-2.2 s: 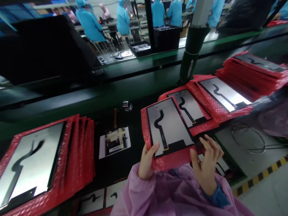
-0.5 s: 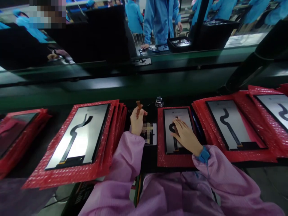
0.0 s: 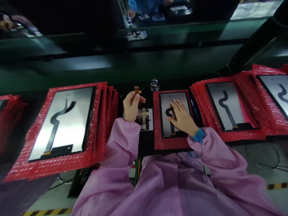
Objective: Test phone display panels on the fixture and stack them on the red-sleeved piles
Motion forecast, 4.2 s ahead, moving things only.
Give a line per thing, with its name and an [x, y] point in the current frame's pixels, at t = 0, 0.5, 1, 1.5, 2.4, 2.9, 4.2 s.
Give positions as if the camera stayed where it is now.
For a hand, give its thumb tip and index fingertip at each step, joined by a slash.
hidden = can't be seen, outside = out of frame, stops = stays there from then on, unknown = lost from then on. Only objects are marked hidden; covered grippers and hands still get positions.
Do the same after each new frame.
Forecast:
orange test ribbon cable: [137, 92] [145, 100] [153, 106] [155, 110] [155, 111] [155, 111] [148, 109]
left hand: [139, 92]/[141, 93] [146, 97]/[147, 100] [153, 105]/[153, 109] [154, 111]/[153, 115] [155, 112]/[154, 116] [157, 113]/[155, 116] [147, 128]/[149, 121]
right hand: [167, 117]/[169, 104] [165, 110]/[173, 92] [166, 105]/[163, 114] [159, 113]/[159, 116] [158, 114]/[158, 117] [158, 115]/[158, 116] [172, 111]/[169, 105]

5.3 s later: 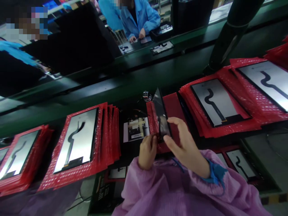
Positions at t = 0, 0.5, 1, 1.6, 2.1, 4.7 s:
display panel with black flex cable: [161, 115] [142, 121] [146, 112] [149, 116] [148, 116] [148, 114]
left hand: [155, 135]/[157, 133] [139, 130]/[133, 126] [124, 124]/[141, 117] [130, 127]/[144, 113] [132, 126]/[145, 114] [130, 128]/[140, 115]
right hand: [166, 134]/[167, 122] [142, 145]/[144, 126] [154, 132]/[154, 117] [141, 133]/[134, 104] [149, 130]/[143, 121] [138, 85]/[142, 90]

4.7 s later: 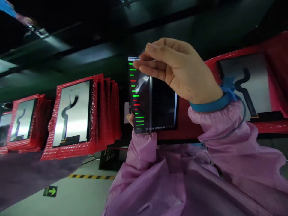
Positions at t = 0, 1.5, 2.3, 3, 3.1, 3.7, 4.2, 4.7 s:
display panel with black flex cable: [154, 95] [156, 101] [155, 101] [154, 99] stops
clear protective film: [146, 90] [156, 99] [156, 100] hidden hidden hidden hidden hidden
left hand: [131, 111]/[144, 95] [133, 112]/[142, 98] [131, 111]/[143, 99] [129, 112]/[138, 101] [129, 112]/[138, 100] [130, 112]/[137, 100] [131, 111]/[142, 96] [130, 111]/[139, 100]
right hand: [145, 40]/[152, 52] [186, 54]/[187, 61] [186, 59]/[187, 65] [186, 54]/[185, 47] [182, 56]/[183, 47] [182, 52]/[184, 41] [155, 92]/[144, 43] [156, 80]/[149, 23]

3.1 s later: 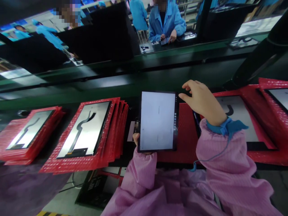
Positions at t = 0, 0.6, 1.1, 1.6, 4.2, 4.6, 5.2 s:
right hand: [182, 95]/[182, 89] [181, 92]/[182, 87] [160, 116]/[158, 86] [162, 108]/[163, 78] unknown

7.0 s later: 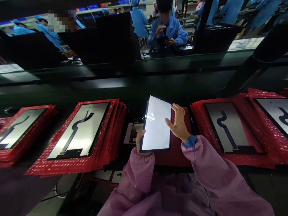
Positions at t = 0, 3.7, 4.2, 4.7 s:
right hand: [165, 119]/[169, 106] [186, 108]/[185, 100] stops

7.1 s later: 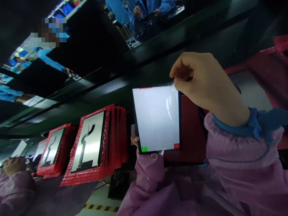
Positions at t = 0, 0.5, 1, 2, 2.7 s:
display panel with black flex cable: hidden [158, 119] [160, 118] [158, 114] [164, 121]
clear protective film: [164, 115] [154, 117] [159, 120] [175, 121] hidden
right hand: [175, 81]/[171, 80] [175, 107]/[152, 102] [174, 109]/[177, 111] [169, 94]/[180, 102] [156, 90]/[160, 84]

